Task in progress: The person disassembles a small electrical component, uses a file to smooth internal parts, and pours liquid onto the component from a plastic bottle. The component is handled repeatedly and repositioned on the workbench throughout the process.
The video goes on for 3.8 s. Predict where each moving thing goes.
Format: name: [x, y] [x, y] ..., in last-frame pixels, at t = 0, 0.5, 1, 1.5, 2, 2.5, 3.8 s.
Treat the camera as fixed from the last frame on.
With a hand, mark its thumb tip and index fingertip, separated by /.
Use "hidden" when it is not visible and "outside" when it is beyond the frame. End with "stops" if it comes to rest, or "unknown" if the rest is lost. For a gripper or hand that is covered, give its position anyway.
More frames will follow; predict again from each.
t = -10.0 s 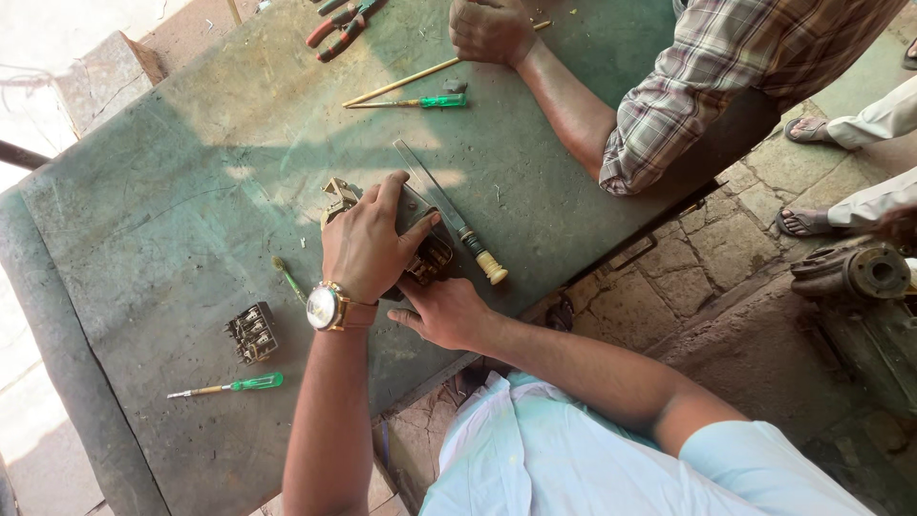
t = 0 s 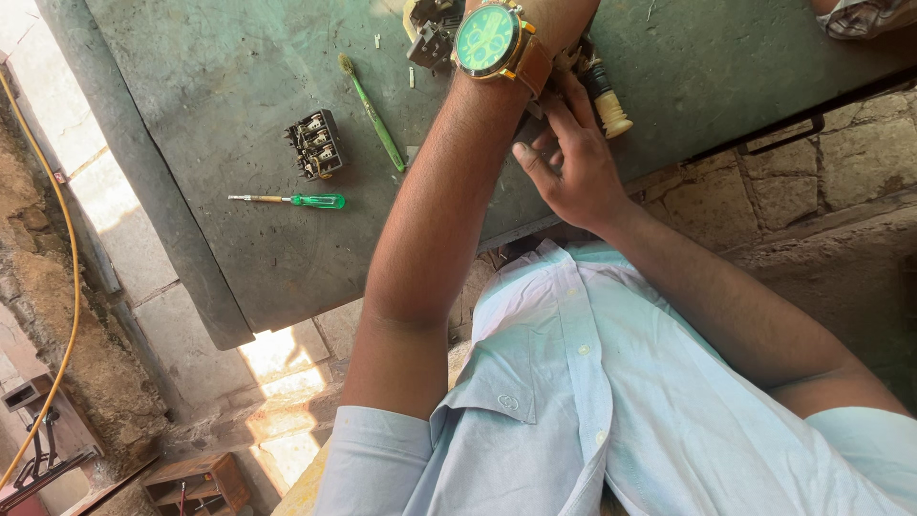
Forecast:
dark metal electrical switch assembly: [509, 50] [513, 46] [528, 21] [537, 24] [543, 28] [525, 48] [508, 47]
small dark piece of sandpaper: hidden hidden hidden hidden [607, 72] [602, 72] [540, 112]
right hand: [523, 148]/[536, 86] [516, 135]/[530, 79] [511, 124]/[530, 58] [537, 153]/[547, 85] [620, 98]/[626, 70] [606, 90]/[616, 55] [543, 124]/[540, 114]

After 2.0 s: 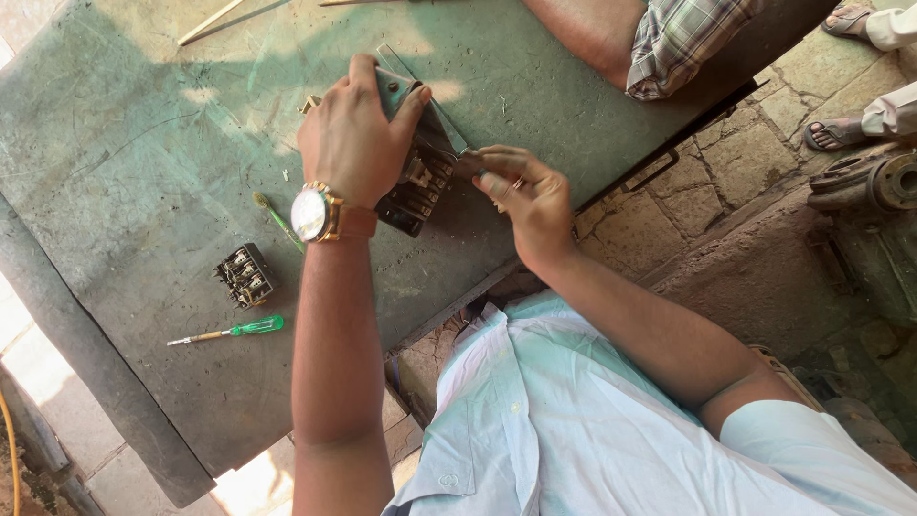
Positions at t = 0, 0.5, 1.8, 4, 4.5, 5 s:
dark metal electrical switch assembly: [407, 148] [397, 165] [385, 165] [397, 168] [393, 175] [392, 175]
small dark piece of sandpaper: [470, 166] [467, 166] [428, 206] [431, 204] [432, 204] hidden
left hand: [426, 91]/[375, 84] [417, 107]/[366, 90] [415, 106]/[366, 102] unknown
right hand: [486, 183]/[484, 161] [474, 179]/[474, 151] [434, 213]/[428, 207] [440, 214]/[429, 206] [436, 211]/[431, 203] [428, 227]/[420, 207]

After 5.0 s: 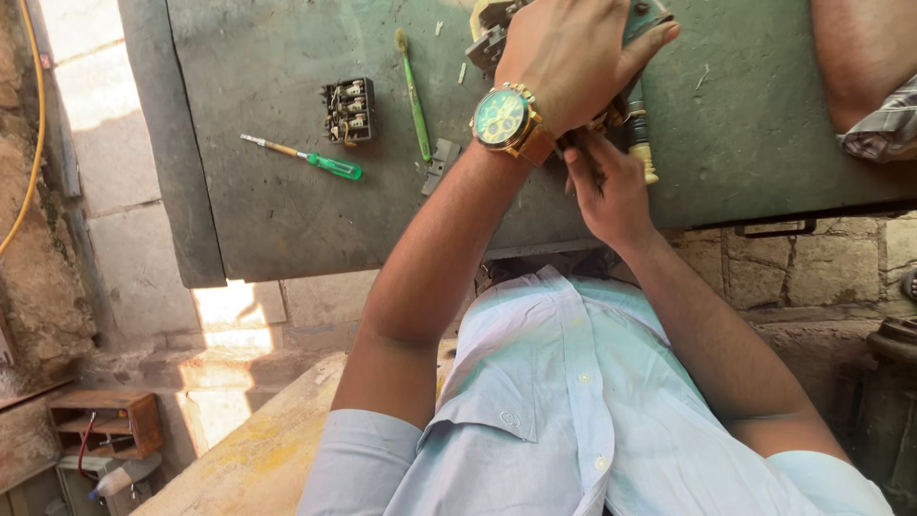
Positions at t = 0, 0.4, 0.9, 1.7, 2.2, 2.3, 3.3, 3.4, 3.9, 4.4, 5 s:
dark metal electrical switch assembly: [573, 72] [579, 65] [580, 72] [580, 88] [581, 90] [582, 88] [580, 94] [583, 93] [591, 92] [589, 94] [592, 118]
left hand: [690, 21]/outside [678, 30]/outside [668, 49]/[612, 6] [659, 92]/[627, 14] [663, 94]/[631, 20] [664, 93]/[630, 19] [655, 87]/[632, 13] [657, 86]/[631, 12] [663, 99]/[648, 11] [658, 102]/[638, 26] [662, 106]/[635, 26]
right hand: [565, 152]/[565, 126] [554, 167]/[562, 121] [546, 167]/[565, 130] [528, 177]/[555, 146] [527, 178]/[557, 143] [527, 179]/[557, 141] [520, 179]/[558, 131] [521, 179]/[561, 125] [526, 177]/[562, 134] [525, 175]/[561, 133] [536, 184]/[577, 117]

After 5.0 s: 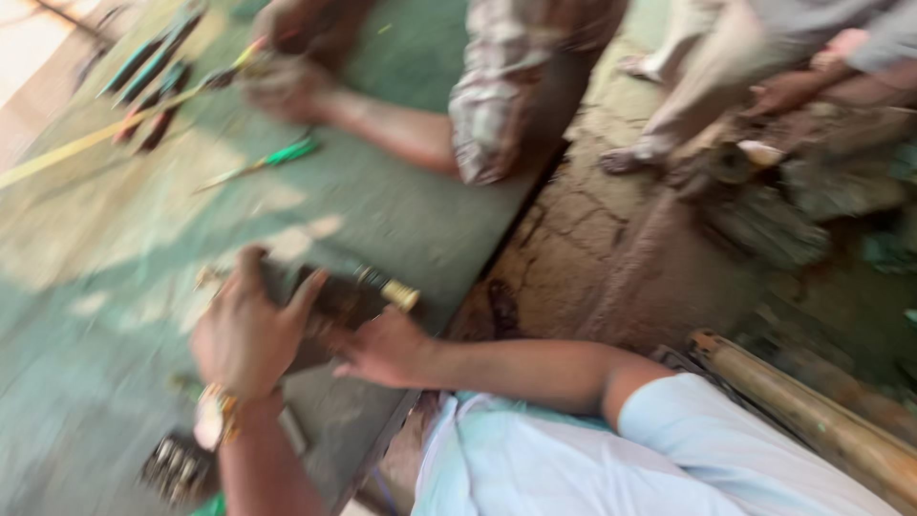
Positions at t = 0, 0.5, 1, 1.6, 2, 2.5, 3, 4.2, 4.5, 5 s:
dark metal electrical switch assembly: [304, 312] [287, 300] [279, 307] [296, 315] [292, 311] [298, 308] [295, 307] [300, 310] [292, 306] [287, 299]
left hand: [323, 275]/[265, 254] [306, 250]/[260, 250] [301, 248]/[252, 248] [305, 272]/[248, 263] [304, 268]/[246, 254] [308, 266]/[250, 254] [309, 264]/[247, 251] [301, 274]/[239, 253] [286, 277]/[229, 258] [302, 264]/[239, 244]
right hand: [325, 375]/[300, 318] [329, 370]/[308, 323] [320, 371]/[302, 324] [321, 370]/[292, 327] [333, 347]/[285, 316] [342, 349]/[286, 311] [329, 341]/[281, 313] [322, 345]/[277, 325] [328, 345]/[280, 318] [332, 349]/[291, 320]

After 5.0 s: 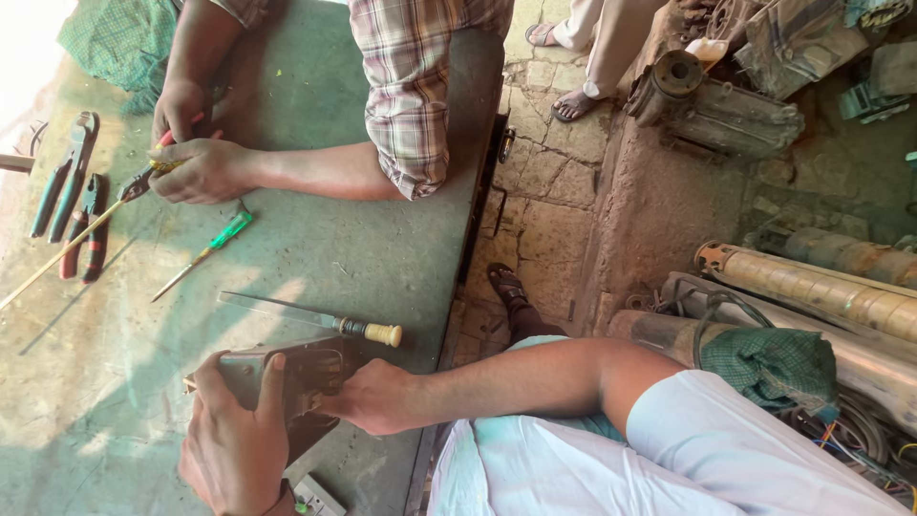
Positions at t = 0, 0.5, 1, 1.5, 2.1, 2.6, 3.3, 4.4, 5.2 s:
dark metal electrical switch assembly: [279, 390] [279, 393] [278, 397] [278, 383] [265, 393] [268, 397] [257, 432] [272, 391] [295, 387]
left hand: [279, 357]/[217, 358] [280, 358]/[219, 359] [273, 359]/[215, 359] [264, 340]/[206, 347] [268, 343]/[200, 344] [275, 337]/[214, 357] [262, 410]/[192, 402] [281, 349]/[222, 356] [299, 345]/[248, 359]
right hand: [340, 417]/[291, 406] [344, 415]/[295, 406] [341, 411]/[282, 406] [320, 406]/[290, 392] [345, 413]/[278, 405] [309, 417]/[309, 414] [319, 417]/[309, 411] [347, 409]/[298, 379] [349, 404]/[317, 381]

